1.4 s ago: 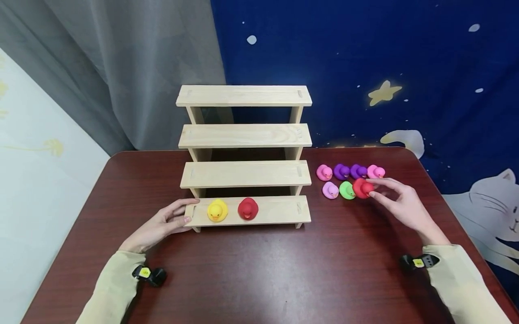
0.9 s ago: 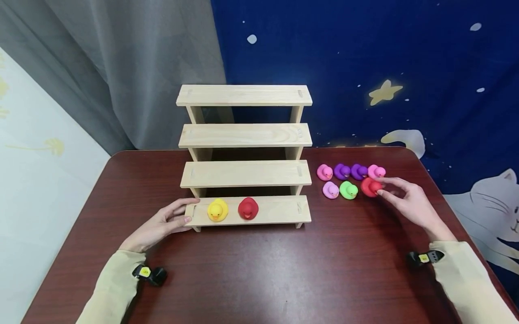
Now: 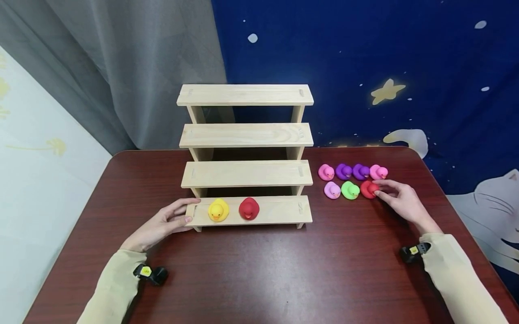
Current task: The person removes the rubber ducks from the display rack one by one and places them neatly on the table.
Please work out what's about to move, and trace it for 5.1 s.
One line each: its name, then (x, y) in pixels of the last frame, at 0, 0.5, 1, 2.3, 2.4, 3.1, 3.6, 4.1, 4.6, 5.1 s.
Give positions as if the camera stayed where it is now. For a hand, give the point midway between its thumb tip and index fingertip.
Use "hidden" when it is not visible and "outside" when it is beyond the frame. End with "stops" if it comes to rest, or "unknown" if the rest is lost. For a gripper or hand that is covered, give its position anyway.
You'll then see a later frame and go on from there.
right hand: (371, 188) (371, 185) (370, 183) (336, 190) (329, 193) (300, 206) (282, 210) (264, 211) (250, 211) (241, 211)

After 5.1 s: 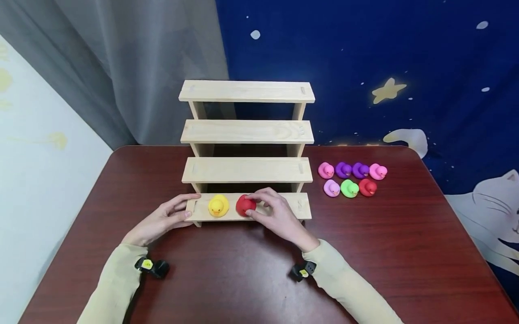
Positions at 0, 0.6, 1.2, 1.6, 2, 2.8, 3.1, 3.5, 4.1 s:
red rubber duck: (246, 205) (258, 207) (276, 205) (292, 201) (305, 199) (332, 195) (347, 195) (368, 193) (386, 191)
right hand: (242, 207) (255, 208) (277, 205) (292, 201) (306, 200) (334, 195) (349, 193) (369, 192) (390, 188)

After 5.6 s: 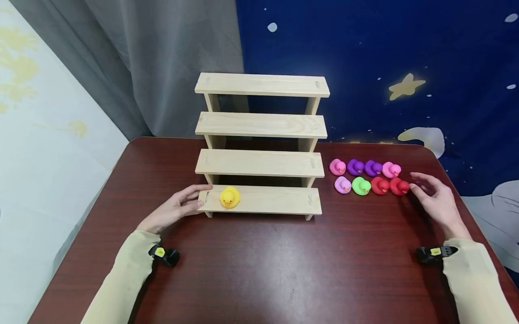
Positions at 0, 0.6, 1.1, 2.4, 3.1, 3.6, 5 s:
yellow rubber duck: (230, 197) (230, 197) (230, 197) (230, 197) (230, 197) (230, 197) (253, 198)
right hand: (409, 178) (383, 172) (352, 165) (265, 173) (237, 190) (224, 195) (249, 198)

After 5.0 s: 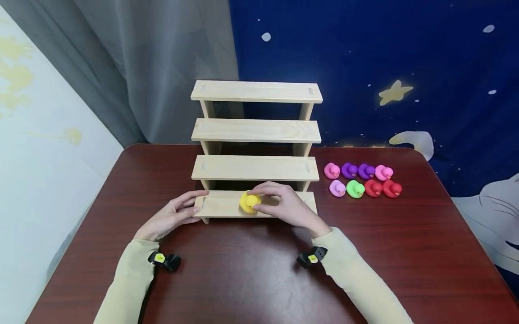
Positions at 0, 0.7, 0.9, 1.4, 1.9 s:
yellow rubber duck: (250, 202) (278, 201) (290, 201) (304, 203) (328, 202)
right hand: (246, 202) (278, 200) (289, 201) (305, 202) (328, 200)

